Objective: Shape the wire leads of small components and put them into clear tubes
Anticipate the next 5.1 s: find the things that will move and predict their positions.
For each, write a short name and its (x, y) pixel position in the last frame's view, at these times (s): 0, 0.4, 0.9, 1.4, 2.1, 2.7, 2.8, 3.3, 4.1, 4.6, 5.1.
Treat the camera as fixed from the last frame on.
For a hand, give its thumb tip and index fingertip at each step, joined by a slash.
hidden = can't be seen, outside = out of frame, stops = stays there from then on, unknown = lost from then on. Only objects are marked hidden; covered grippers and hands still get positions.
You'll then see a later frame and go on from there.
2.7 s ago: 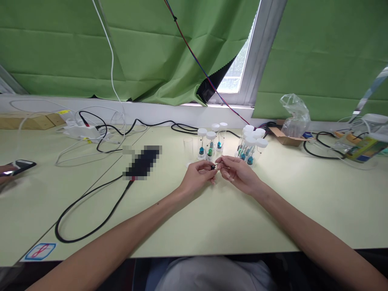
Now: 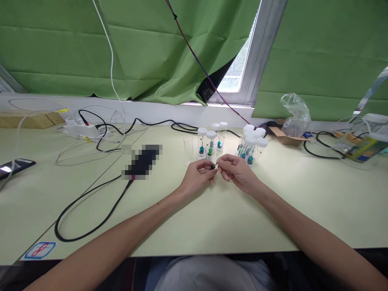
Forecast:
right hand: (219, 160)/(219, 165) (220, 156)/(222, 168) (223, 153)/(221, 164) (221, 158)/(217, 163) (218, 161)/(219, 166) (224, 152)/(221, 164) (224, 152)/(222, 163) (223, 153)/(222, 156) (226, 151)/(223, 160) (226, 150)/(225, 162) (224, 153)/(225, 158)

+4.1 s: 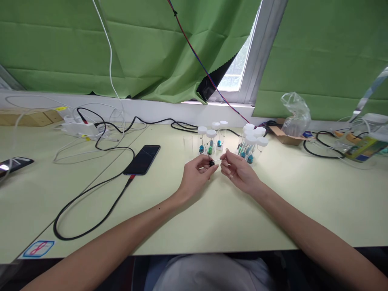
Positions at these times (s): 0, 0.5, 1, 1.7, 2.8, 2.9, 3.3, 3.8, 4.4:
right hand: (226, 150)/(223, 159) (226, 149)/(225, 161) (224, 152)/(225, 157) (223, 159)/(219, 157) (214, 170)/(214, 166) (214, 170)/(215, 166) (214, 170)/(217, 168) (214, 168)/(222, 171) (215, 166)/(225, 171)

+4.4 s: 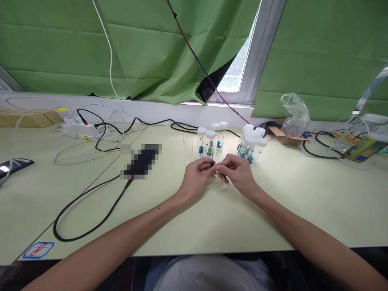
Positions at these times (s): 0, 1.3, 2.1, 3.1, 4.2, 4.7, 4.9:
small black flanged screw: hidden (212, 172) (210, 171) (212, 169) (215, 159) stops
left hand: (219, 166)/(218, 165) (213, 164)/(212, 163) (210, 165)/(210, 164) (211, 165)/(210, 161) (211, 156)/(210, 158) (208, 154)/(208, 156) (209, 154)/(208, 156)
right hand: (215, 167)/(224, 172) (215, 176)/(216, 176) (208, 174)/(212, 172) (214, 171)/(211, 170) (218, 160)/(219, 157) stops

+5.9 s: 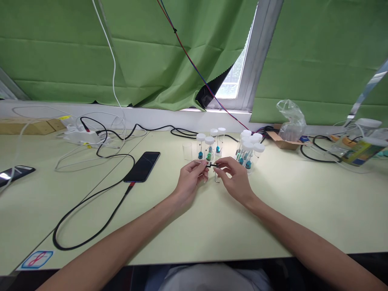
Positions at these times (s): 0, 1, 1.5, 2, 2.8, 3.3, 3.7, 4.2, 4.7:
right hand: (216, 167)/(215, 165) (220, 161)/(219, 168) (215, 168)/(217, 163) (216, 166)/(218, 171) (219, 162)/(220, 177) (214, 169)/(216, 166) (217, 163)/(220, 179) (215, 165)/(216, 171) (215, 167)/(217, 173)

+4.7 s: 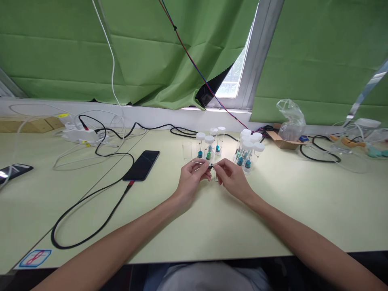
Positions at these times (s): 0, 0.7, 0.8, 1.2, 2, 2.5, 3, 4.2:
right hand: (214, 166)/(217, 173) (218, 162)/(216, 166) (214, 167)/(215, 164) (214, 167)/(214, 172) (213, 169)/(214, 165) (216, 164)/(218, 178) (213, 169)/(215, 164) (213, 168)/(214, 170)

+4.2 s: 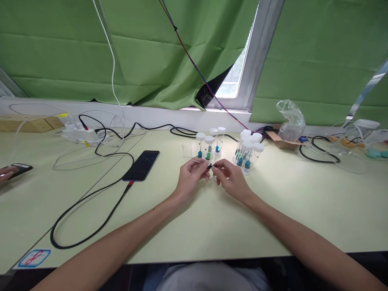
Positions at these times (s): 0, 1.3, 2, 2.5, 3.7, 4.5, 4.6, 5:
right hand: (213, 168)/(214, 170) (217, 164)/(218, 180) (213, 168)/(213, 169) (212, 169)/(212, 165) stops

